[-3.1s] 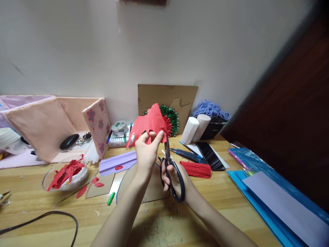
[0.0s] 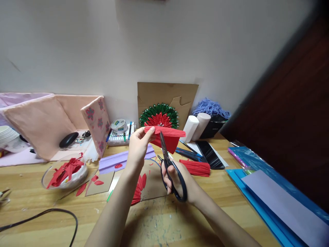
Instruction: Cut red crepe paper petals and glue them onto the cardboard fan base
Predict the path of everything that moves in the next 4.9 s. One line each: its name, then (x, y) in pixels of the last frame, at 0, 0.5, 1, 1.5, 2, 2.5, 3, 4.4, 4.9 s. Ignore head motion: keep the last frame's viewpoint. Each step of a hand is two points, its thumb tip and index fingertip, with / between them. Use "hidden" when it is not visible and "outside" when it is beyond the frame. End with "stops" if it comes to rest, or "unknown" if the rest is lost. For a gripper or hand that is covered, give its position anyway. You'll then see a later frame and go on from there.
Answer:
black scissors: (169, 165) (171, 163) (170, 163) (169, 165) (168, 165) (171, 165) (172, 165) (174, 164) (175, 164)
red crepe paper sheet: (167, 137) (171, 138) (170, 139) (166, 142) (164, 144) (170, 146) (172, 145) (168, 146) (164, 147)
left hand: (157, 127)/(157, 130) (163, 130)/(161, 132) (159, 129)/(157, 134) (154, 126)/(153, 132) (162, 130)/(158, 134) (165, 133)/(162, 137) (167, 132)/(162, 137) (166, 135)/(163, 141) (165, 134)/(162, 139)
right hand: (171, 166)/(161, 174) (179, 161)/(160, 171) (172, 164)/(163, 172) (169, 167)/(163, 175) (179, 166)/(161, 177) (181, 163)/(160, 173) (177, 164)/(162, 173) (177, 165)/(168, 174) (172, 166)/(167, 172)

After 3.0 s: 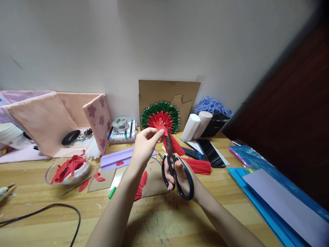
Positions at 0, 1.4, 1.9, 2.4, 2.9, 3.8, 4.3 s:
black scissors: (173, 163) (175, 162) (176, 162) (181, 155) (183, 157) (188, 162) (188, 162)
red crepe paper sheet: (173, 143) (169, 144) (165, 145) (156, 155) (152, 150) stops
small red crepe paper petal: hidden hidden hidden (164, 130) (170, 140) (182, 146) (182, 144)
left hand: (168, 130)/(164, 135) (167, 133)/(164, 139) (166, 132)/(163, 137) (167, 134)/(164, 138) (170, 137)/(169, 139) (182, 145)/(183, 143) (183, 145)/(181, 148)
right hand: (178, 162)/(163, 171) (178, 162)/(169, 172) (173, 163)/(168, 170) (170, 152)/(174, 161) unknown

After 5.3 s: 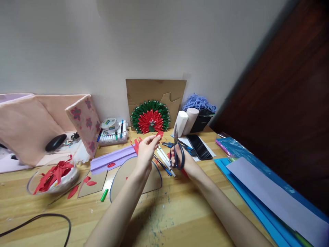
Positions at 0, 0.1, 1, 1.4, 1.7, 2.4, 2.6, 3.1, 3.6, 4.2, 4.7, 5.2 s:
black scissors: (177, 148) (173, 151) (169, 161) (172, 161) (173, 161) (171, 160) (171, 160) (170, 159) (170, 157) (184, 163) stops
small red crepe paper petal: (160, 134) (159, 133) (163, 135) (167, 136) (167, 136) (166, 135) (166, 135) (164, 134) (159, 133) (174, 147) stops
left hand: (162, 135)/(160, 137) (161, 135)/(159, 136) (164, 136)/(164, 140) (169, 137)/(169, 142) (170, 138)/(169, 143) (168, 138)/(167, 144) (167, 137)/(167, 144) (165, 136)/(165, 143) (160, 134)/(156, 136) (173, 145)/(174, 143) (179, 149)/(177, 145) (177, 148)/(177, 147)
right hand: (174, 144)/(170, 151) (177, 146)/(167, 153) (170, 159)/(156, 163) (173, 161)/(156, 163) (174, 160)/(156, 165) (172, 163)/(163, 165) (170, 164)/(162, 164) (167, 164)/(163, 164) (164, 159)/(170, 165) (180, 145)/(178, 141) (179, 150)/(179, 147) (179, 150)/(178, 148)

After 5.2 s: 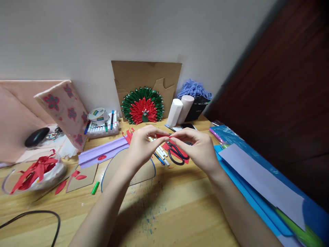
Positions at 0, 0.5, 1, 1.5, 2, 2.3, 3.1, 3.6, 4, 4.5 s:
small red crepe paper petal: (169, 137) (170, 140) (171, 140) (169, 139) (169, 139) (169, 140) (169, 141) (171, 141) (172, 143) (173, 143)
left hand: (169, 137)/(169, 136) (169, 139)/(172, 137) (171, 139)/(171, 138) (170, 139)/(171, 138) (172, 140)/(171, 140) (173, 141)/(172, 144) (171, 140)/(170, 144) (172, 142)/(171, 140) (174, 147)/(178, 142) (171, 144)/(177, 143)
right hand: (172, 139)/(171, 138) (174, 140)/(174, 141) (174, 140)/(173, 140) (173, 140)/(171, 137) (175, 140)/(173, 141) (175, 141)/(173, 143) (172, 142)/(171, 141) (171, 142)/(172, 144) (172, 142)/(174, 146) (172, 142)/(175, 146)

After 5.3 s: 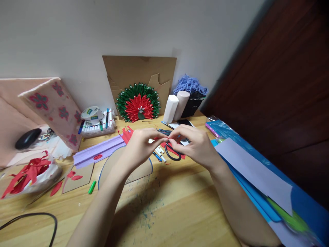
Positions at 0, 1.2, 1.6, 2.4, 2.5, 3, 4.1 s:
small red crepe paper petal: (168, 141) (165, 139) (162, 138) (162, 136) (163, 136) (157, 132) (161, 132)
left hand: (168, 140)/(171, 139) (168, 135)/(168, 142) (167, 135)/(166, 145) (162, 128)/(160, 136) (165, 131)/(162, 135) (167, 135)/(164, 133) (172, 142)/(167, 135)

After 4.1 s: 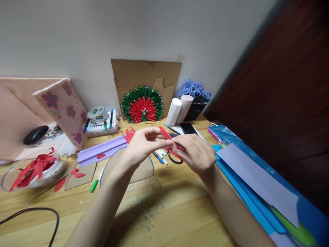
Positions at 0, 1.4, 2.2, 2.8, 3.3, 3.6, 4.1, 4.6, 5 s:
small red crepe paper petal: (166, 134) (182, 136) (185, 133) (150, 139) outside outside hidden (75, 201) (107, 178)
white hot glue gun: hidden hidden hidden outside outside outside outside (147, 160) (152, 169)
left hand: (176, 145)/(171, 138) (182, 149)/(178, 145) (175, 141)/(178, 139) (140, 148)/(140, 153) outside unknown
right hand: (173, 143)/(170, 143) (178, 137)/(176, 130) (183, 131)/(182, 125) (174, 129)/(167, 132) (53, 237)/(53, 237) outside outside (136, 178)/(132, 178) (150, 179)/(150, 187)

